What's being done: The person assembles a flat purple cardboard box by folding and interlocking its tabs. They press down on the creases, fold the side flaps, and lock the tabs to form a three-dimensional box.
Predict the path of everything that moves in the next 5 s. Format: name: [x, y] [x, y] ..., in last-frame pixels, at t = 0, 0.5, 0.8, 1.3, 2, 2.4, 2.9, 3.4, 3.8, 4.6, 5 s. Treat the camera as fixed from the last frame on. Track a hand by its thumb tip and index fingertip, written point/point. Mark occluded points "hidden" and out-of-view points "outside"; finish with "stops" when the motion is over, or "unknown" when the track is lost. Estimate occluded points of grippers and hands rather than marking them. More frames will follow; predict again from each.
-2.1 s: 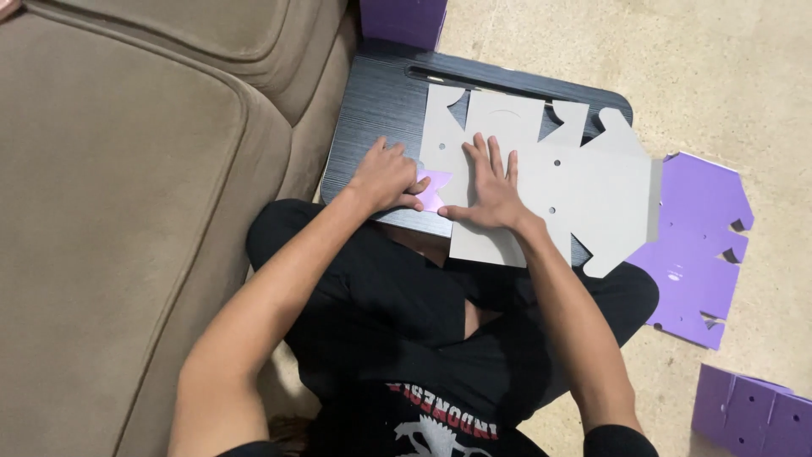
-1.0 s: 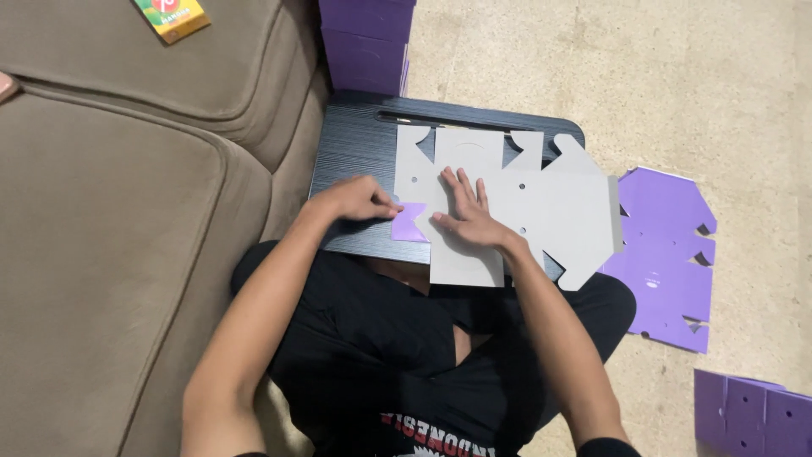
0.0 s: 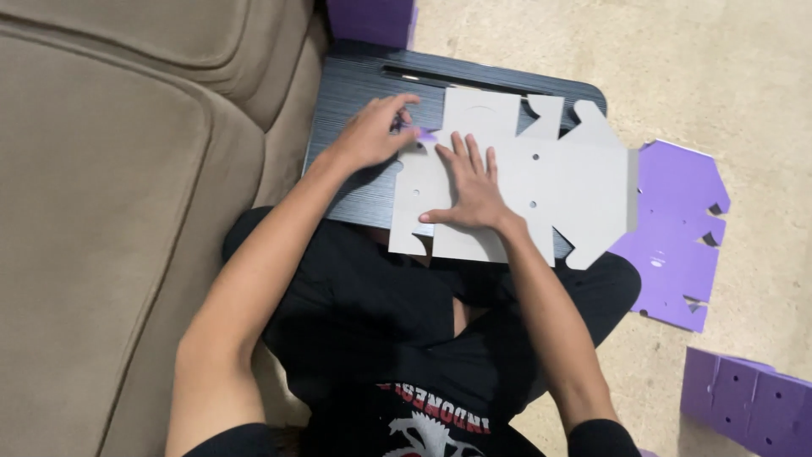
purple cardboard box with grey inside: [510, 178] [507, 173] [505, 175] [505, 178] [505, 180] [506, 179] [504, 180] [505, 183] [496, 178] [491, 165] [492, 157]
left hand: [416, 130]/[417, 109] [408, 158]/[416, 121] [419, 156]/[413, 121] [419, 156]/[412, 125] unknown
right hand: [418, 219]/[437, 145] [415, 123]/[460, 86] [418, 124]/[473, 81] [425, 124]/[463, 88] [433, 124]/[462, 87] [414, 122]/[459, 87] [429, 124]/[458, 87] [490, 133]/[497, 99] [540, 236]/[530, 218] [480, 244]/[499, 220] [481, 256]/[502, 221]

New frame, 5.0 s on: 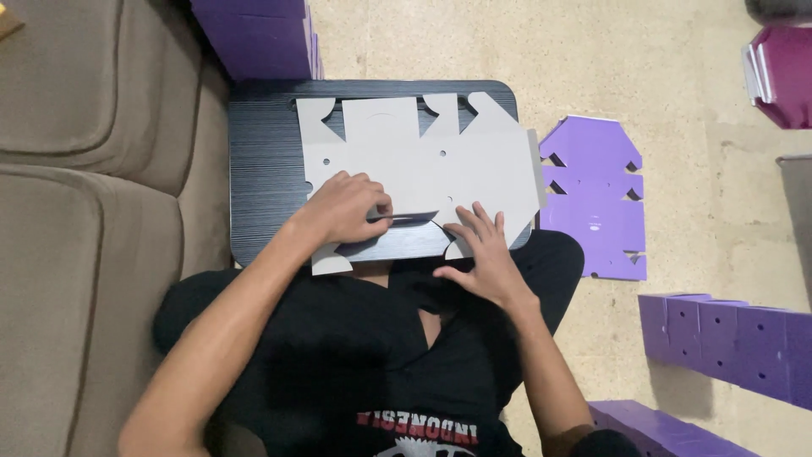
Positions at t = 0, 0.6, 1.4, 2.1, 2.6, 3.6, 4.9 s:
purple cardboard box with grey inside: [419, 171] [422, 169] [425, 168] [422, 163] [421, 160] [418, 162] [421, 131]
left hand: [389, 226]/[384, 222] [389, 210]/[385, 190] [394, 206]/[386, 175] [397, 205]/[387, 177] [395, 207]/[388, 186] [401, 219]/[401, 208] [353, 156]/[346, 141]
right hand: [433, 268]/[444, 229] [470, 230]/[473, 219] [444, 212]/[445, 180] [431, 211]/[420, 172] [435, 212]/[424, 170] [426, 224]/[418, 189] [458, 150]/[440, 139]

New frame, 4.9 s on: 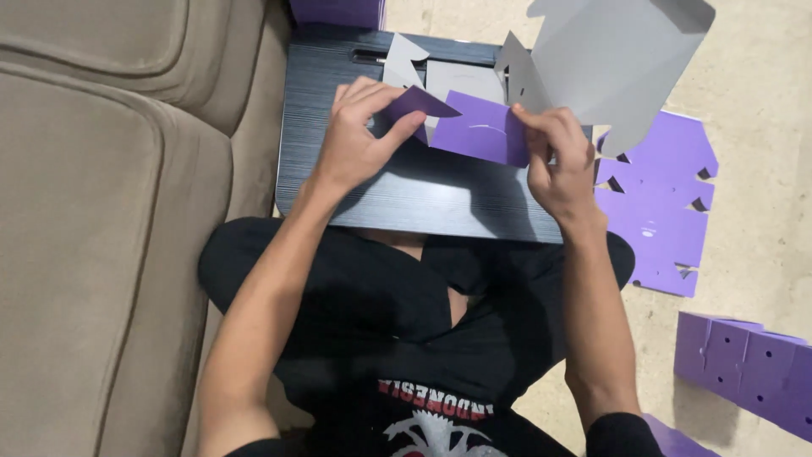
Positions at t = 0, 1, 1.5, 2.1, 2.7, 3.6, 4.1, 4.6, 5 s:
purple cardboard box with grey inside: [501, 99] [482, 104] [477, 108] [496, 122] [465, 158] [463, 148] [446, 138] [449, 132] [442, 128]
left hand: [424, 116]/[417, 99] [430, 110]/[425, 68] [438, 134]/[451, 101] [459, 189]/[468, 175] [446, 152]/[440, 150] [465, 192]/[456, 183] [423, 201]/[447, 166] [395, 206]/[434, 177] [424, 214]/[425, 189]
right hand: [537, 126]/[520, 110] [542, 136]/[502, 111] [528, 149]/[483, 129] [512, 191]/[478, 176] [506, 187]/[494, 162] [513, 158]/[509, 149] [454, 244]/[476, 220] [476, 217]/[479, 203] [472, 207]/[475, 203]

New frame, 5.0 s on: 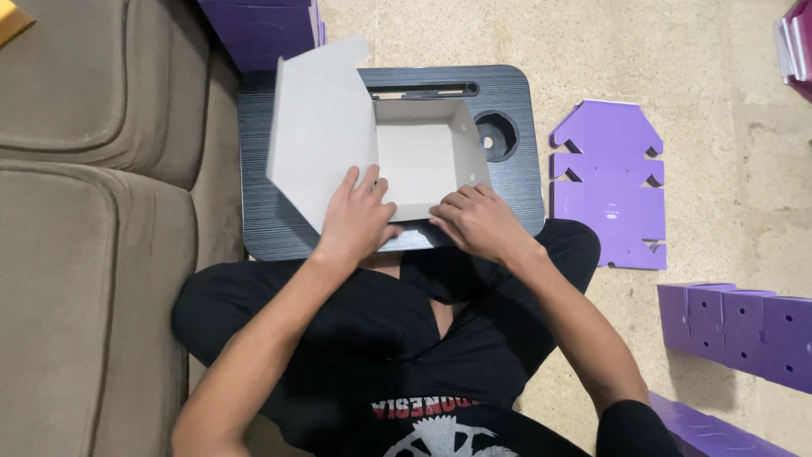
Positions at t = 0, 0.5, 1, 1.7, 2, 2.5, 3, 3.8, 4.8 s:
purple cardboard box with grey inside: [393, 150] [384, 147] [384, 137] [392, 129] [388, 128] [384, 129] [395, 127] [403, 130] [421, 152]
left hand: [392, 234]/[389, 210] [381, 211]/[372, 202] [395, 198]/[398, 194] [402, 174]/[406, 175] [403, 166]/[408, 160] [403, 171]/[408, 162] [361, 233]/[390, 162] [413, 161]/[405, 127] [418, 175]/[399, 177]
right hand: [434, 219]/[437, 215] [480, 227]/[454, 217] [463, 206]/[459, 203] [458, 160]/[461, 138] [456, 149]/[459, 117] [452, 159]/[424, 144] [467, 142]/[447, 140] [474, 142]/[454, 131] [434, 197]/[428, 173]

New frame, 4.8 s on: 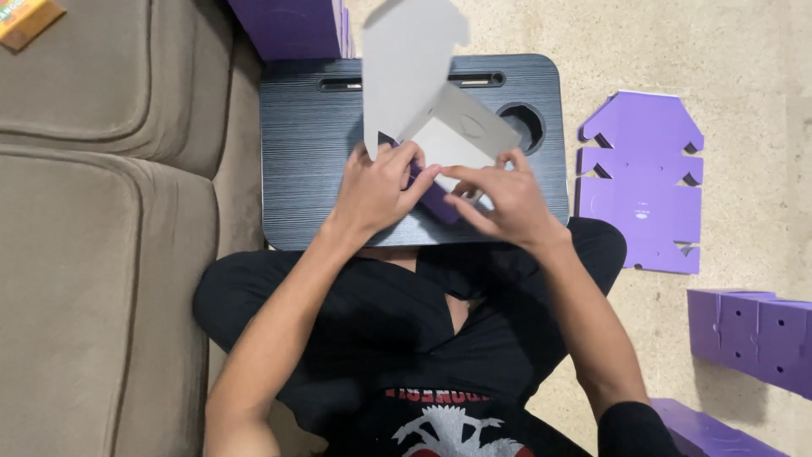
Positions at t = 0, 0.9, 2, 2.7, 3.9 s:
purple cardboard box with grey inside: [441, 146] [450, 141] [461, 161] [452, 158] [451, 160]
left hand: [437, 170]/[418, 171] [402, 153]/[387, 133] [409, 173]/[390, 131] [415, 155]/[376, 112] [408, 209]/[414, 169]
right hand: [452, 193]/[448, 168] [495, 148]/[516, 121] [507, 170]/[519, 117] [509, 131]/[505, 104] [496, 201]/[495, 171]

